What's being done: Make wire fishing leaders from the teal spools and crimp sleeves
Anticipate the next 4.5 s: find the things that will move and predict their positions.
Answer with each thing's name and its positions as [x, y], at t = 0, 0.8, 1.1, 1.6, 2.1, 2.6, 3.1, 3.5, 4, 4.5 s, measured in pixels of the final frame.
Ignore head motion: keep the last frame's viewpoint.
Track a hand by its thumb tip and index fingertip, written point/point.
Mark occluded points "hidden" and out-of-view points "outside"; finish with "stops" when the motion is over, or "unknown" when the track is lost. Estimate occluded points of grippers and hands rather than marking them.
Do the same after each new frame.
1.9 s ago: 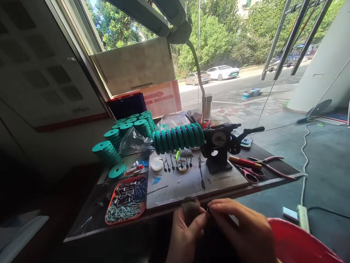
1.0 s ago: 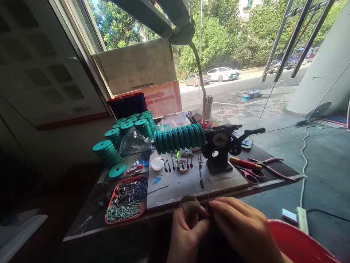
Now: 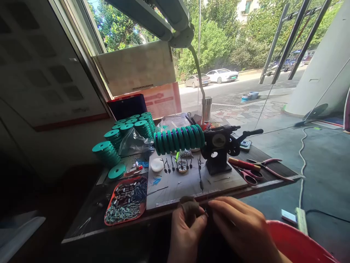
thin fishing leader with black fittings: [207, 210] [208, 209] [204, 208] [202, 210] [202, 212] [202, 212] [200, 210] [201, 210] [200, 212] [204, 209]
left hand: [204, 213]/[201, 212] [209, 215]/[203, 214] [208, 213]/[202, 212] [201, 224]/[202, 214] [201, 225]/[202, 215] [200, 227]/[201, 215] [204, 216]/[201, 211] [203, 213]/[202, 209] [197, 212]/[198, 210] [196, 213]/[200, 212]
right hand: [222, 206]/[211, 207] [220, 207]/[211, 210] [212, 212]/[205, 215] [204, 208]/[202, 211] [201, 211]/[203, 215] [203, 212]/[203, 217] [199, 214]/[200, 216] [204, 220]/[202, 224] [201, 223]/[203, 231] [215, 196]/[216, 203]

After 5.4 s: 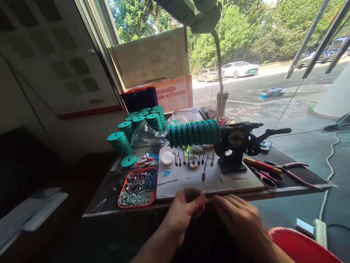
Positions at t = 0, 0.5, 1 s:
thin fishing leader with black fittings: [207, 199] [165, 190] [195, 209]
left hand: [210, 196]/[206, 206] [172, 188]/[166, 193] [184, 198]/[189, 203]
right hand: [216, 202]/[210, 202] [162, 198]/[163, 192] [207, 227]/[202, 222]

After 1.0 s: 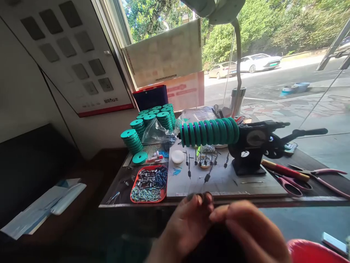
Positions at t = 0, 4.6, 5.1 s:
red and gold pen-shaped tool: [285, 170] [285, 170] [237, 202]
right hand: [223, 229]/[218, 224] [303, 166]/[297, 160] [253, 203]/[238, 187]

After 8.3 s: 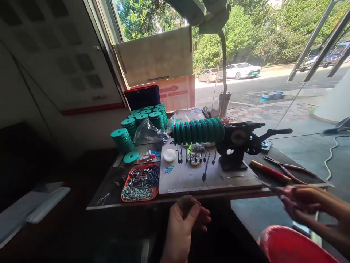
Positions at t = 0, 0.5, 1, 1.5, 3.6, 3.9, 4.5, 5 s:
pink-handled scissors: hidden [224, 212] [224, 213] [224, 213] hidden [270, 165] stops
thin fishing leader with black fittings: [199, 205] [198, 205] [195, 205] [195, 206] [200, 195] [200, 196] [202, 189] [186, 166]
left hand: [200, 201]/[199, 204] [198, 206]/[198, 207] [199, 205]/[198, 208] [199, 206]/[197, 209] [203, 198]/[193, 182] [203, 196]/[193, 181] [205, 189]/[202, 185] [169, 174]/[167, 176]

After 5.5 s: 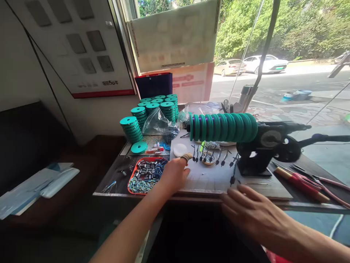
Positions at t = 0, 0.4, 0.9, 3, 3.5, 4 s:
thin fishing leader with black fittings: [211, 175] [218, 169] [219, 158] [227, 171] stops
left hand: [186, 167]/[186, 164] [190, 170]/[194, 167] [212, 179]/[214, 170] [157, 182]/[158, 184] [158, 193]/[159, 195] [186, 212]/[181, 205]
right hand: [231, 202]/[227, 204] [236, 184]/[232, 187] [218, 158]/[220, 163] unknown

